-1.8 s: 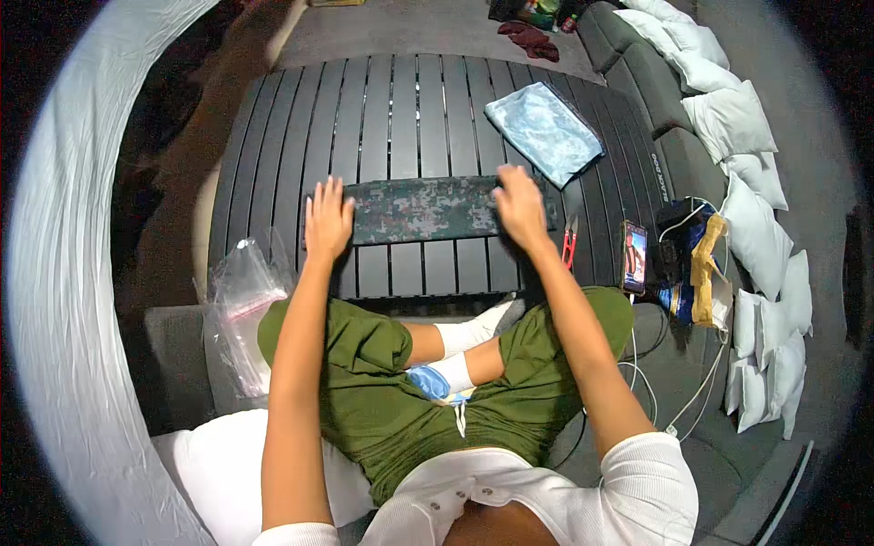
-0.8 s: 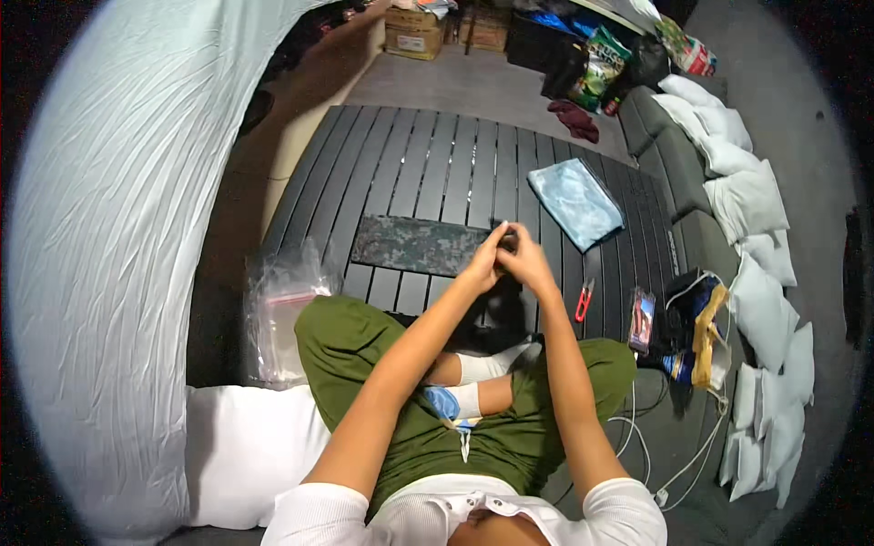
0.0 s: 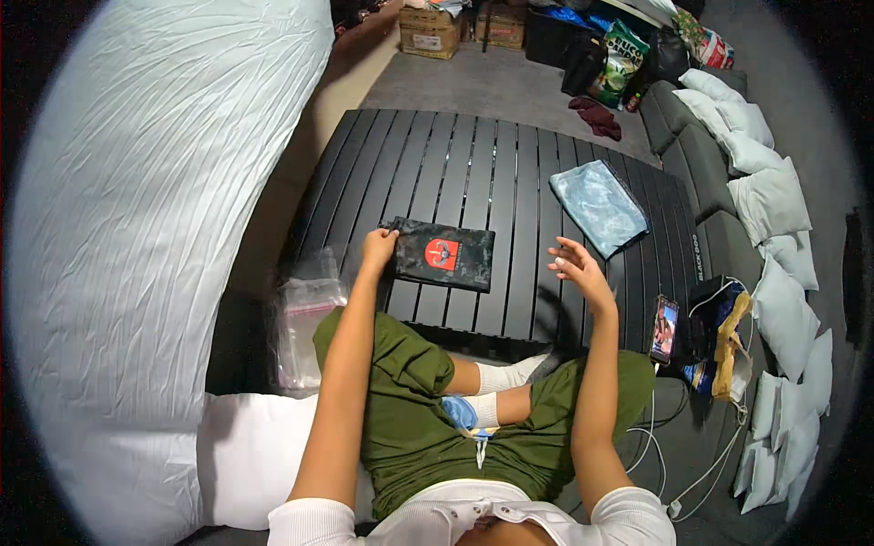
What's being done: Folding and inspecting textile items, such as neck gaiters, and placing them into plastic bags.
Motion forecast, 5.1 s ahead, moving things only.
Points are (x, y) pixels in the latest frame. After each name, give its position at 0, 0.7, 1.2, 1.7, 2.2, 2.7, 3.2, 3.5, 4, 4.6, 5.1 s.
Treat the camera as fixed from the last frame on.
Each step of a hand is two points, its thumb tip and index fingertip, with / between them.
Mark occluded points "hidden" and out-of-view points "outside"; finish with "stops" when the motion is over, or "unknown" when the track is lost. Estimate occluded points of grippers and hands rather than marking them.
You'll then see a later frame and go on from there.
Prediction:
dark camouflage neck gaiter: (442, 255) (428, 254) (457, 280) (458, 280) (457, 267) (455, 270) (454, 261) (449, 260) (456, 259) (479, 278) (512, 257)
left hand: (398, 233)/(390, 241) (374, 241)/(370, 233) (441, 228)/(445, 223) (475, 255)/(475, 227) (445, 330)/(464, 291) (437, 296)/(441, 288) (430, 232)/(424, 236) (424, 231)/(414, 236) (439, 245)/(426, 237) (459, 247)/(455, 239) (486, 271)/(498, 262)
right hand: (560, 260)/(558, 240) (492, 258)/(474, 246) (493, 347)/(482, 321) (477, 349)/(469, 316) (485, 334)/(482, 301) (490, 303)/(487, 290) (477, 236)/(486, 247) (475, 234)/(482, 246) (473, 240)/(462, 211) (493, 261)/(487, 249) (535, 281)/(533, 264)

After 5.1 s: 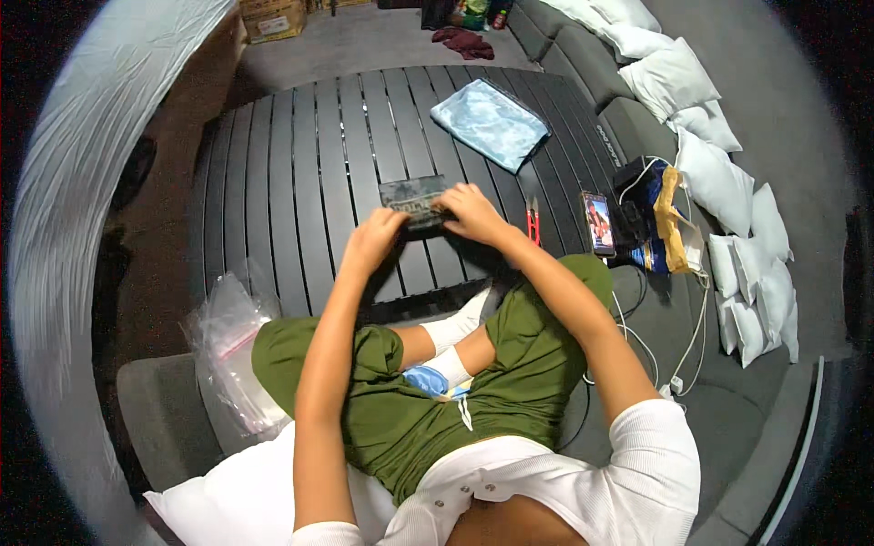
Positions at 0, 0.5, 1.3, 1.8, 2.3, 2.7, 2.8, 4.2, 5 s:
dark camouflage neck gaiter: (415, 205) (421, 214) (406, 215) (418, 213) (418, 213) (420, 214) (418, 213) (449, 218) (458, 221)
clear plastic bag: hidden hidden hidden hidden hidden hidden hidden (361, 318) (425, 257)
left hand: (394, 229)/(402, 215) (410, 252)/(417, 233) (408, 262)/(413, 240) (223, 243)/(222, 235) (252, 343)/(237, 321) (227, 332)/(227, 327) (225, 329)/(226, 325) (335, 279)/(332, 273) (388, 228)/(387, 218)
right hand: (448, 220)/(439, 204) (452, 249)/(446, 234) (571, 163)/(553, 182) (522, 149)/(521, 162) (423, 241)/(439, 248) (407, 251)/(410, 237) (407, 251)/(408, 231) (441, 248)/(436, 226) (511, 204)/(466, 202)

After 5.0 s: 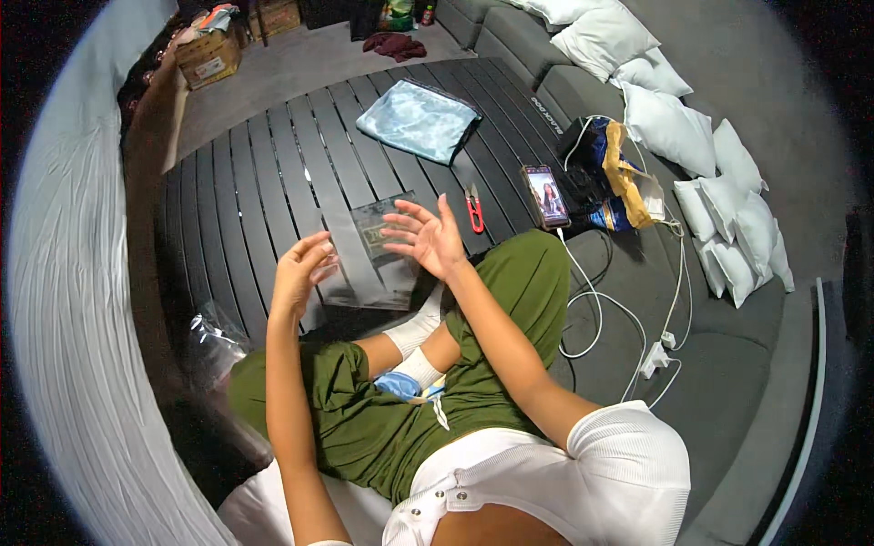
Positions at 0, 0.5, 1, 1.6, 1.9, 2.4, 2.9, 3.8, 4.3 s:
clear plastic bag: (369, 266) (379, 261) (365, 278) (377, 276) (392, 303) (393, 302) (420, 269) (388, 330) (380, 221)
left hand: (326, 246)/(326, 236) (337, 250)/(333, 244) (353, 253)/(355, 251) (351, 274)/(353, 260) (348, 292)/(350, 284) (357, 273)/(348, 272) (346, 249)/(356, 265) (344, 242)/(364, 259) (296, 236)/(297, 212)
right hand: (443, 196)/(399, 204) (408, 222)/(419, 197) (392, 268)/(382, 261) (394, 278)/(391, 267) (381, 287)/(363, 266) (366, 280)/(366, 273) (406, 247)/(398, 250) (396, 287)/(353, 289) (431, 222)/(399, 197)

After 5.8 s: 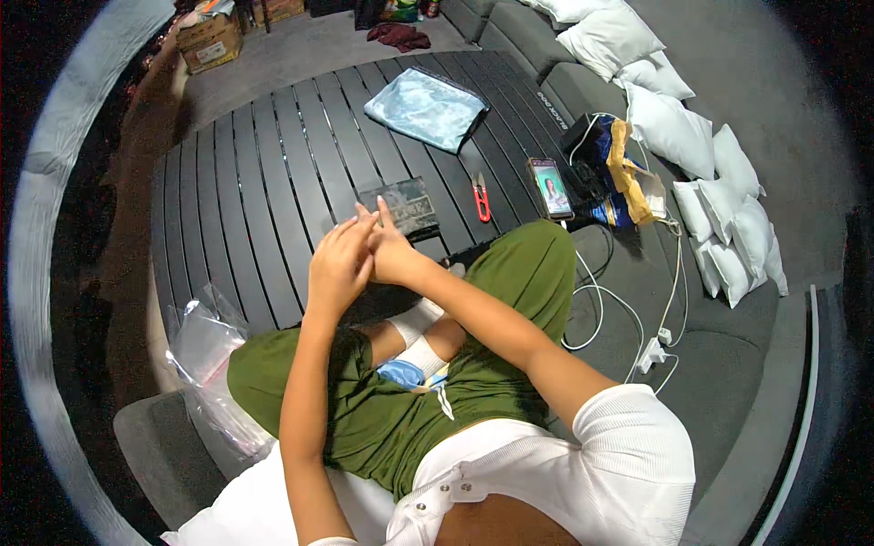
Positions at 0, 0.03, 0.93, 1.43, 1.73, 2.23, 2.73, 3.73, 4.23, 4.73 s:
dark camouflage neck gaiter: (404, 209) (404, 209) (404, 209) (381, 226) (411, 212) (397, 247) (414, 248) (422, 238) (417, 244) (398, 263)
clear plastic bag: (358, 229) (358, 229) (339, 221) (335, 238) (366, 234) (365, 243) (344, 243) (324, 237) (325, 236) (356, 210)
left hand: (376, 254)/(376, 219) (373, 252)/(375, 219) (349, 244)/(360, 217) (335, 247)/(344, 223) (353, 230)/(352, 211) (352, 246)/(355, 233) (308, 240)/(317, 229) (282, 223)/(275, 216) (294, 222)/(281, 215) (318, 223)/(317, 202)
right hand: (361, 267)/(342, 236) (360, 266)/(342, 236) (430, 233)/(425, 237) (408, 214)/(422, 248) (415, 261)/(419, 255) (419, 226)/(437, 242) (431, 244)/(439, 251) (437, 244)/(432, 243) (432, 248)/(426, 244) (421, 260)/(416, 256)

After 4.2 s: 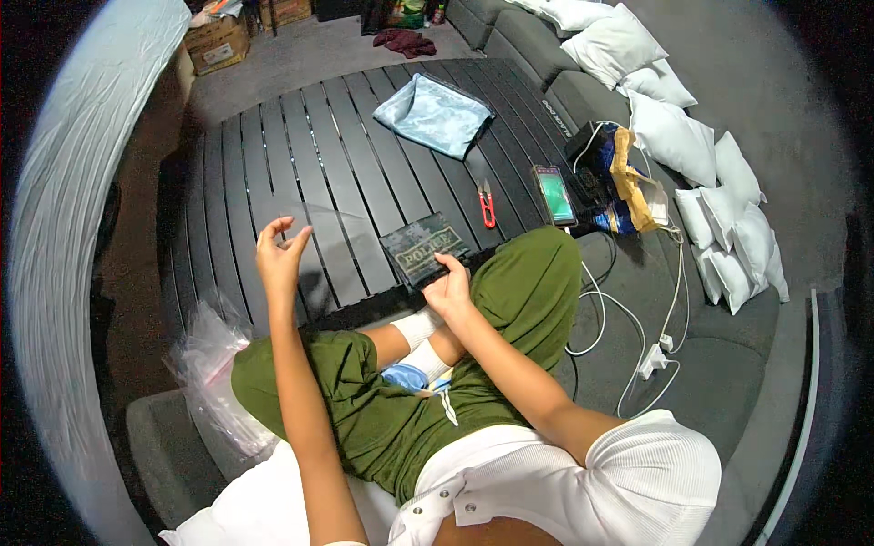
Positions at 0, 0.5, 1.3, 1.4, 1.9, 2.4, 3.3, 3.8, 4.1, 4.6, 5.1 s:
dark camouflage neck gaiter: (425, 248) (408, 266) (407, 273) (407, 273) (409, 274) (407, 275) (410, 282) (403, 276) (395, 259) (409, 235) (413, 239)
clear plastic bag: (332, 240) (364, 215) (289, 207) (305, 205) (351, 212) (351, 210) (349, 220) stops
left hand: (302, 226)/(289, 219) (326, 227)/(326, 207) (274, 226)/(255, 197) (288, 228)/(273, 195) (355, 241)/(369, 208) (359, 249)/(376, 221) (365, 239)/(377, 214) (360, 255)/(380, 219) (351, 261)/(368, 223) (358, 260)/(371, 225) (368, 260)/(375, 226)
right hand: (438, 254)/(431, 250) (427, 266)/(421, 262) (426, 273)/(416, 270) (427, 272)/(417, 271) (427, 273)/(416, 270) (426, 273)/(415, 269) (428, 278)/(424, 275) (423, 266)/(399, 262) (417, 250)/(391, 244) (428, 238)/(405, 229) (426, 242)/(407, 229)

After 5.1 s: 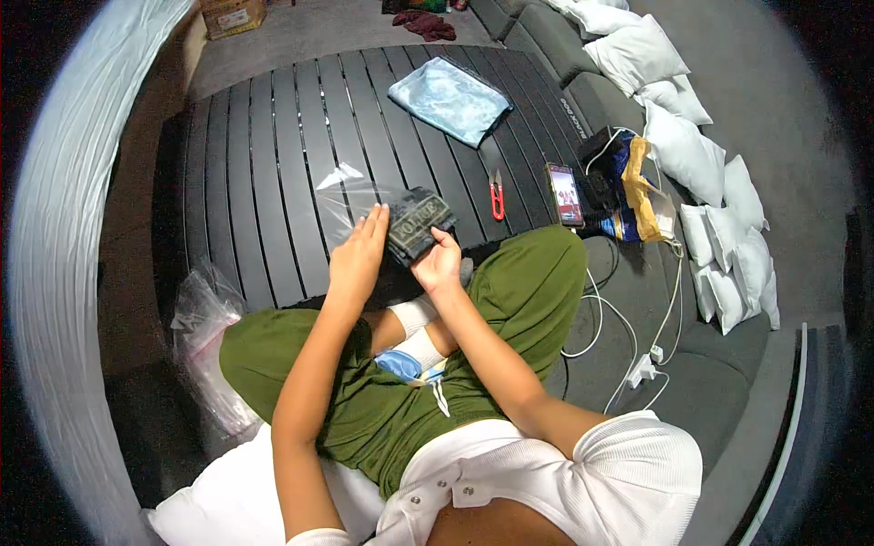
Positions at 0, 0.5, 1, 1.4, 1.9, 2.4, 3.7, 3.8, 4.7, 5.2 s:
dark camouflage neck gaiter: (418, 224) (407, 240) (404, 256) (408, 253) (406, 261) (400, 220) (393, 203) (387, 214) (400, 232) (405, 233)
clear plastic bag: (355, 199) (354, 196) (346, 192) (346, 201) (347, 194) (349, 193) (335, 189) (314, 201) (312, 216) (313, 211)
left hand: (370, 242)/(381, 206) (366, 235)/(372, 206) (361, 231)/(369, 213) (358, 219)/(374, 205) (351, 222)/(370, 198) (354, 227)/(375, 201) (349, 226)/(363, 184) (345, 225)/(359, 183) (345, 229)/(356, 207) (339, 227)/(359, 190)
right hand: (431, 228)/(412, 213) (424, 236)/(403, 228) (413, 239)/(411, 242) (424, 234)/(421, 235) (413, 251)/(403, 244) (418, 211)/(393, 208) (410, 200)/(389, 193) (399, 206)/(385, 202) (420, 211)/(413, 216) (416, 226)/(413, 218)

